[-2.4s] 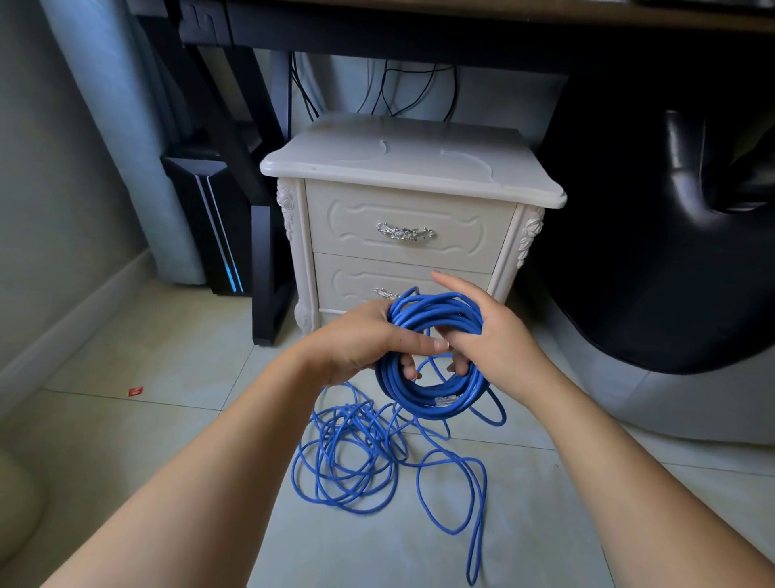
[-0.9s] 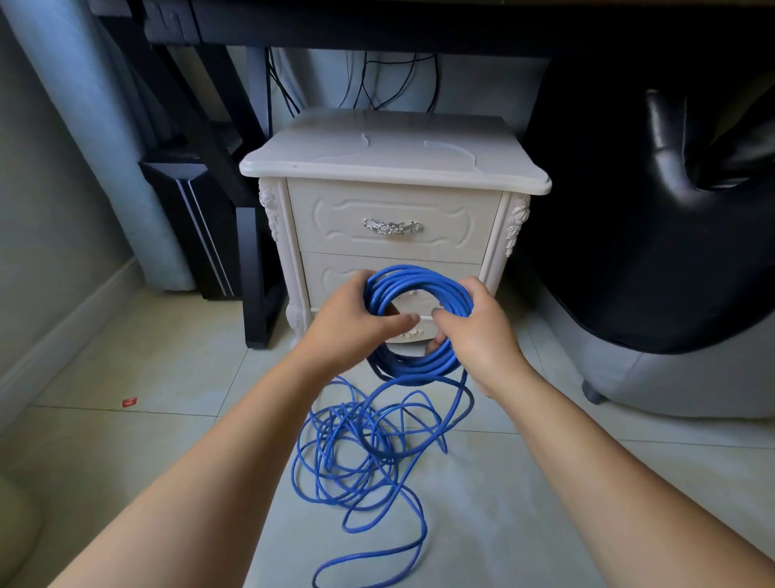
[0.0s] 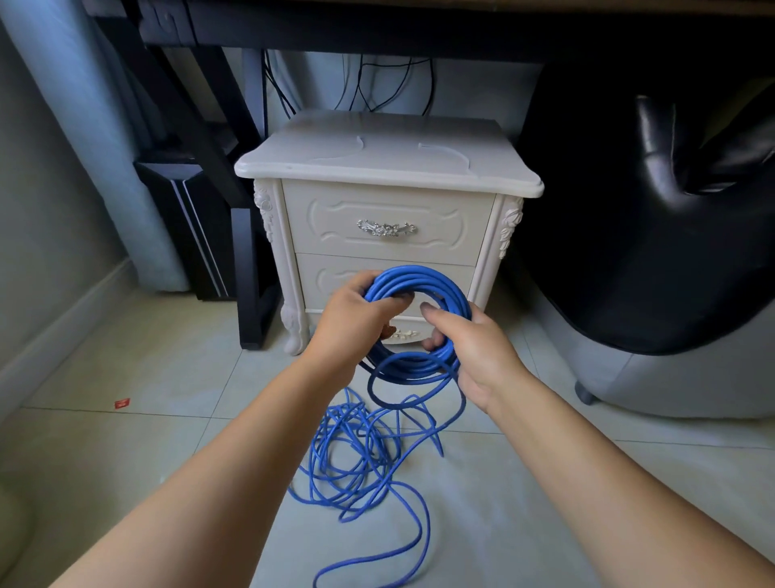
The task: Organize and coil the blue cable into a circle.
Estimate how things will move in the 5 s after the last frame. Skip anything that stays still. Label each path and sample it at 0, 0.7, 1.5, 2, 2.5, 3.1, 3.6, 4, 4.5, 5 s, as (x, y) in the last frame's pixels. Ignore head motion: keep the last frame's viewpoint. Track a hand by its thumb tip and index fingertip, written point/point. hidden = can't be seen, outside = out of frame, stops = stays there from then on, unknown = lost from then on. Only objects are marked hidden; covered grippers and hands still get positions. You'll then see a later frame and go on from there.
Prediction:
long blue cable: (415, 279) (419, 299) (465, 243) (491, 218) (448, 252) (424, 299) (411, 254) (418, 272) (414, 295) (399, 264)
left hand: (409, 296)/(408, 284) (397, 308)/(417, 293) (436, 318)/(445, 322) (414, 331)/(414, 306) (384, 272)/(410, 302) (401, 310)/(421, 296) (380, 289)/(384, 277) (403, 303)/(398, 282) (402, 302)/(404, 304) (380, 282)/(380, 290)
right hand: (421, 307)/(429, 311) (409, 327)/(418, 314) (469, 282)/(465, 298) (495, 265)/(483, 274) (464, 271)/(468, 272) (425, 314)/(433, 297) (409, 312)/(426, 295) (446, 308)/(436, 289) (430, 319)/(430, 312) (413, 309)/(420, 317)

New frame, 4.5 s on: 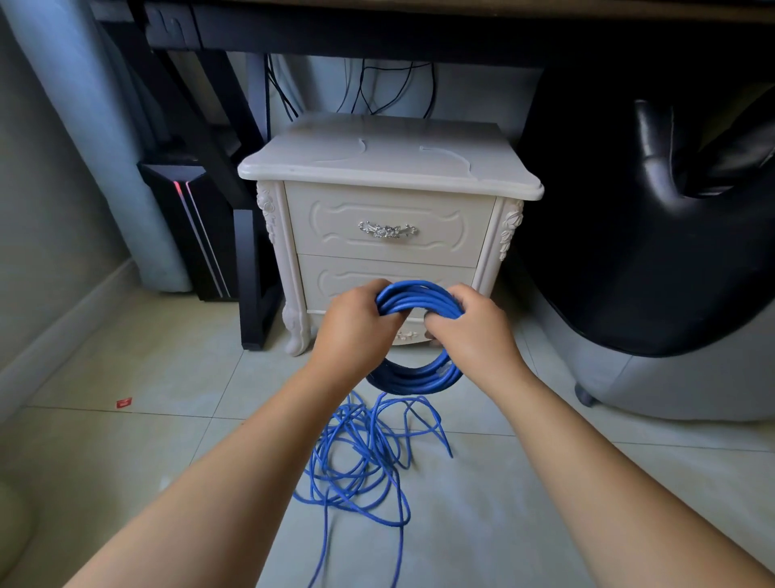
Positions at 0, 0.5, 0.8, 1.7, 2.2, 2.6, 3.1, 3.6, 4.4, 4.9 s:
long blue cable: (415, 296) (401, 265) (394, 255) (412, 310) (402, 260) (417, 267) (415, 319) (400, 270) (411, 334) (402, 269)
left hand: (403, 302)/(405, 304) (382, 282)/(382, 290) (366, 281)/(368, 292) (401, 318)/(393, 312) (378, 282)/(378, 285) (403, 296)/(392, 296) (399, 324)/(414, 310) (381, 291)/(381, 280) (402, 337)/(422, 295) (382, 283)/(384, 283)
right hand: (431, 319)/(431, 312) (414, 310)/(422, 317) (404, 321)/(410, 319) (427, 325)/(418, 303) (413, 305)/(424, 295) (437, 314)/(439, 297) (421, 331)/(410, 316) (411, 316)/(419, 310) (421, 341)/(405, 329) (410, 333)/(417, 328)

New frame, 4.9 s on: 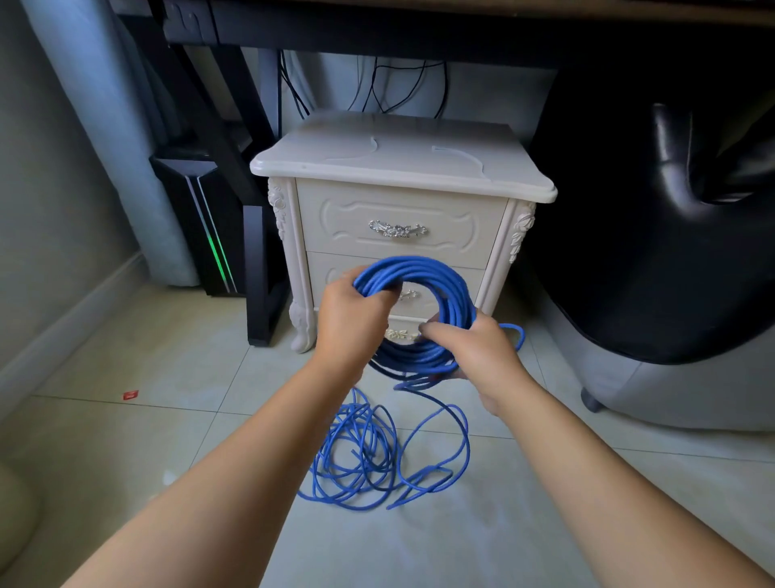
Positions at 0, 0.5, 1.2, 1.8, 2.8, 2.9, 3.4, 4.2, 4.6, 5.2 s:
long blue cable: (414, 269) (420, 273) (416, 285) (423, 266) (420, 268) (425, 271) (451, 252) (515, 242) (486, 265) (449, 298)
left hand: (394, 283)/(397, 282) (404, 299)/(396, 285) (401, 300)/(403, 287) (407, 300)/(397, 291) (396, 300)/(392, 292) (407, 301)/(398, 296) (404, 299)/(432, 316) (394, 278)/(404, 305) (394, 294)/(394, 323) (433, 328)/(430, 306)
right hand: (421, 333)/(428, 328) (441, 326)/(442, 312) (419, 319)/(424, 306) (440, 337)/(438, 310) (433, 316)/(435, 302) (441, 319)/(440, 304) (469, 303)/(467, 283) (520, 300)/(523, 286) (514, 308)/(509, 290) (456, 326)/(446, 309)

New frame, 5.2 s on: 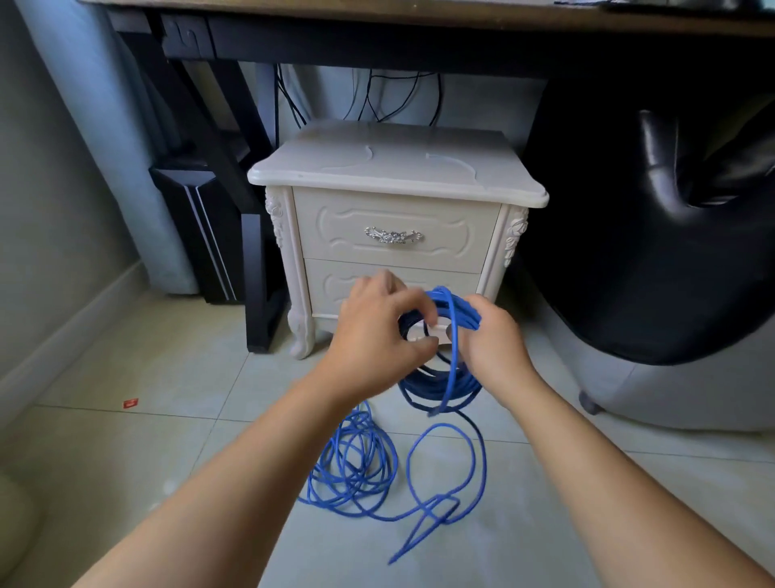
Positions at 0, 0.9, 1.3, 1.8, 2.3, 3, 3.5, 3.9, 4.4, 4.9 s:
long blue cable: (443, 302) (398, 301) (408, 318) (402, 261) (415, 300) (402, 271) (420, 289) (415, 319) (393, 266) (423, 269)
left hand: (428, 332)/(425, 310) (382, 317)/(382, 313) (397, 327)/(395, 325) (378, 282)/(377, 284) (402, 322)/(403, 288) (383, 294)/(382, 288) (405, 311)/(394, 283) (402, 329)/(403, 324) (365, 290)/(366, 291) (411, 311)/(394, 309)
right hand: (450, 329)/(441, 313) (451, 299)/(435, 301) (443, 300)/(426, 293) (405, 313)/(423, 299) (437, 337)/(424, 307) (406, 324)/(423, 310) (443, 326)/(433, 307) (419, 337)/(413, 316) (391, 332)/(406, 318) (451, 323)/(449, 316)

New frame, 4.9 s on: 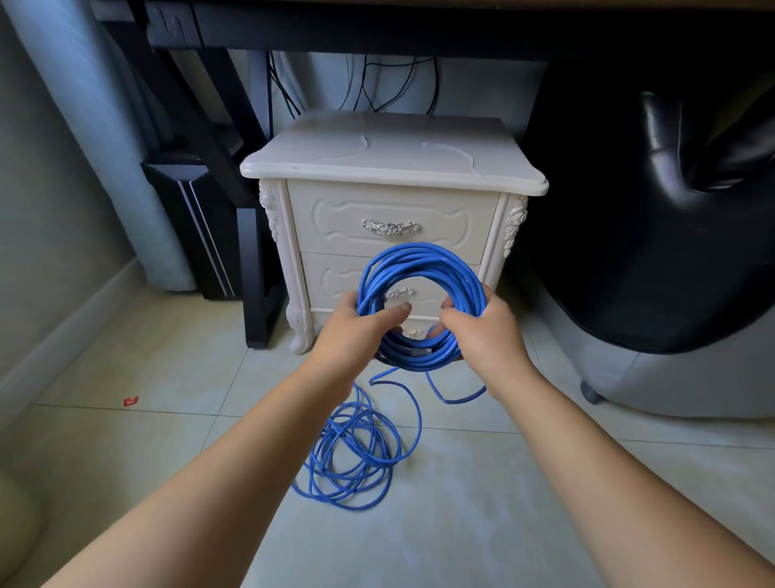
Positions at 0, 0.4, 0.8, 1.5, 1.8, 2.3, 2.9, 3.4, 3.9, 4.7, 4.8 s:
long blue cable: (419, 261) (413, 320) (403, 280) (384, 243) (406, 259) (410, 310) (413, 277) (475, 236) (451, 262) (403, 301) (392, 295)
left hand: (407, 304)/(390, 302) (408, 333)/(409, 319) (401, 293)/(388, 297) (367, 271)/(362, 281) (394, 297)/(392, 310) (404, 330)/(414, 292) (416, 291)/(392, 241) (453, 371)/(443, 367) (382, 304)/(397, 286) (390, 318)/(379, 312) (378, 311)/(369, 305)
right hand: (448, 315)/(446, 308) (428, 335)/(422, 322) (413, 313)/(425, 317) (396, 319)/(410, 307) (426, 327)/(434, 308) (426, 342)/(423, 323) (437, 317)/(439, 303) (469, 311)/(474, 306) (482, 318)/(476, 299) (406, 313)/(419, 275) (434, 278)/(439, 257)

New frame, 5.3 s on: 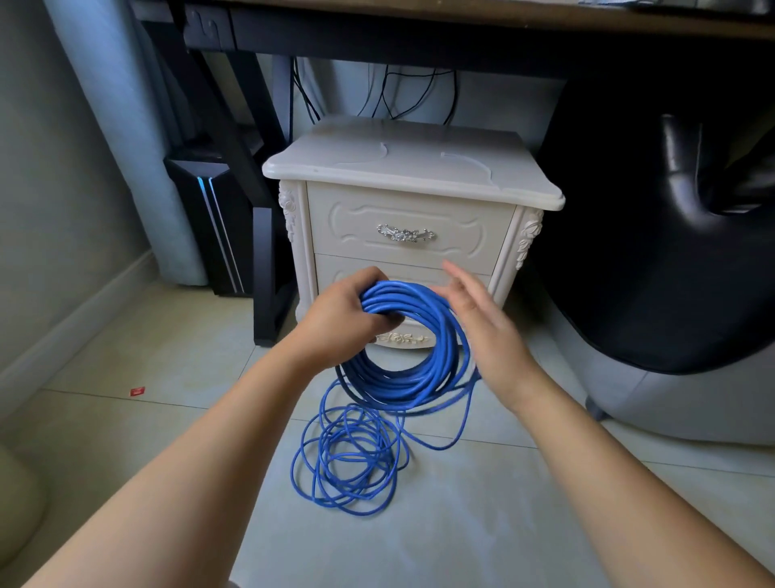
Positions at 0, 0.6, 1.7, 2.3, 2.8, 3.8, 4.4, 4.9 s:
long blue cable: (406, 298) (421, 256) (429, 279) (415, 255) (431, 270) (411, 242) (426, 280) (427, 290)
left hand: (399, 316)/(390, 303) (402, 293)/(391, 285) (416, 296)/(416, 285) (387, 285)/(385, 278) (415, 300)/(410, 276) (391, 276)/(387, 271) (417, 307)/(405, 267) (409, 319)/(407, 307)
right hand: (432, 294)/(430, 275) (422, 318)/(432, 316) (436, 310)/(446, 298) (420, 312)/(435, 310) (441, 332)/(451, 310) (411, 318)/(424, 309) (444, 335)/(451, 321) (434, 318)/(437, 301)

